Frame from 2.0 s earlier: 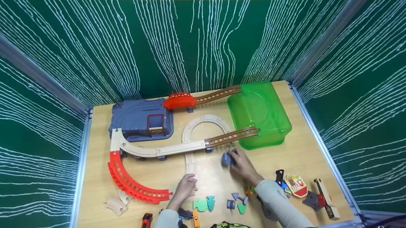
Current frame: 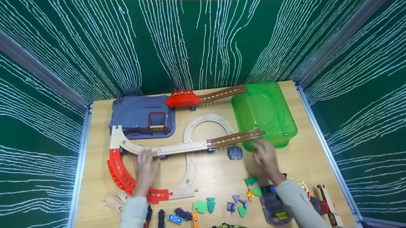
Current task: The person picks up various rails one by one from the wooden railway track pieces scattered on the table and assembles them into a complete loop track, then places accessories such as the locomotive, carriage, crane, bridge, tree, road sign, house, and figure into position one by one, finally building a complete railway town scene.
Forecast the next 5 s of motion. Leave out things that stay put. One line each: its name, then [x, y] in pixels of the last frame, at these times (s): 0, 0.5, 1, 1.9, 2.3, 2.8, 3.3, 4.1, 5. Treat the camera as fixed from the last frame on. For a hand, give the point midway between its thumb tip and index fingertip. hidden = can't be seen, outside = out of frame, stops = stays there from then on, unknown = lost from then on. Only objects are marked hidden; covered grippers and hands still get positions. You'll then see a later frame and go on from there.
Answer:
left hand: [167, 155] [166, 131] [168, 128] [168, 123] [168, 121] [168, 121] [169, 122] [161, 126] [180, 199]
right hand: [261, 145] [264, 129] [264, 129] [262, 126] [262, 126] [262, 125] [262, 123] [263, 122] [257, 170]

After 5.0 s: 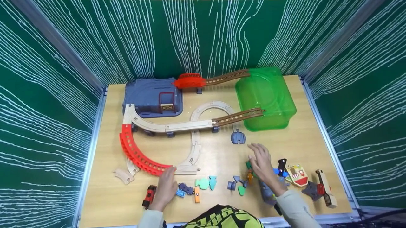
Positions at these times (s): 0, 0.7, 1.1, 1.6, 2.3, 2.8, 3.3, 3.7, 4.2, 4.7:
short curved wooden rail: [131, 167] [131, 167] [131, 167] [131, 167] [131, 166] [129, 163] [131, 166] [130, 165] [109, 171] [162, 140]
left hand: [184, 172] [201, 184] [202, 185] [199, 180] [137, 169] [140, 165] [141, 168] [139, 168] [121, 175] [171, 144]
right hand: [257, 149] [249, 178] [249, 179] [248, 179] [249, 180] [248, 179] [247, 179] [247, 179] [245, 176] [237, 154]

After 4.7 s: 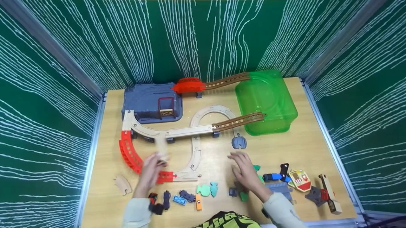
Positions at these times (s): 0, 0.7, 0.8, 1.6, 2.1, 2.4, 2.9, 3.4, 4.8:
short curved wooden rail: [162, 148] [213, 162] [212, 160] [233, 160] [241, 157] [240, 156] [239, 157] [240, 157] [240, 153]
left hand: [171, 151] [218, 163] [215, 159] [230, 166] [197, 162] [184, 163] [180, 166] [181, 167] [187, 163]
right hand: [238, 160] [223, 147] [225, 147] [244, 151] [254, 150] [253, 150] [253, 151] [253, 150] [246, 151]

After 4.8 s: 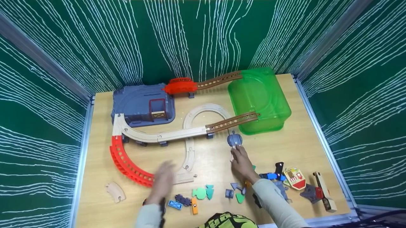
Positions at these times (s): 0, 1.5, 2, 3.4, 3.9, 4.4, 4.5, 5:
short curved wooden rail: [115, 192] [121, 170] [208, 166] [233, 168] [233, 168] stops
left hand: [181, 167] [131, 170] [214, 164] [241, 169] [240, 169] [240, 169] [240, 169] [218, 172]
right hand: [241, 152] [256, 161] [235, 161] [244, 167] [244, 167] [245, 169] [251, 172] [284, 197]

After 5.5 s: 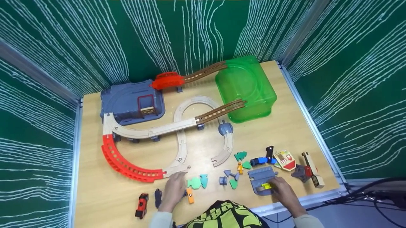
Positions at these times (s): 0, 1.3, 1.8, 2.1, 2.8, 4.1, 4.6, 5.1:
gray station platform track with yellow sign: [263, 181] [209, 160] [199, 167] [201, 169] [200, 166] [199, 169] stops
left hand: [193, 175] [207, 185] [192, 167] [195, 166] [201, 181] [194, 167] [200, 169] [203, 170]
right hand: [277, 185] [224, 163] [214, 168] [214, 170] [214, 166] [212, 171] [219, 165] [223, 154]

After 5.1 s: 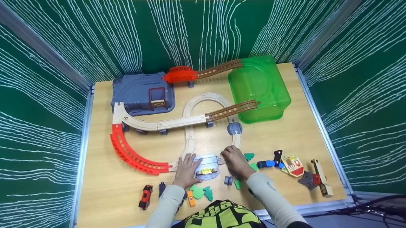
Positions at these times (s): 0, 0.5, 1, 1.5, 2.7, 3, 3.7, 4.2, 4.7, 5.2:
toy crane with wooden arm and gray base: [317, 179] [317, 179] [317, 179] [317, 179] [316, 176] [316, 175] [320, 166] [291, 140] [243, 140] [221, 154]
left hand: [210, 168] [209, 168] [209, 168] [195, 163] [174, 166] [173, 167] [172, 166] [178, 158] [199, 140] [226, 146]
right hand: [231, 154] [231, 154] [231, 154] [241, 148] [325, 173] [324, 175] [326, 169] [301, 141] [254, 139] [227, 152]

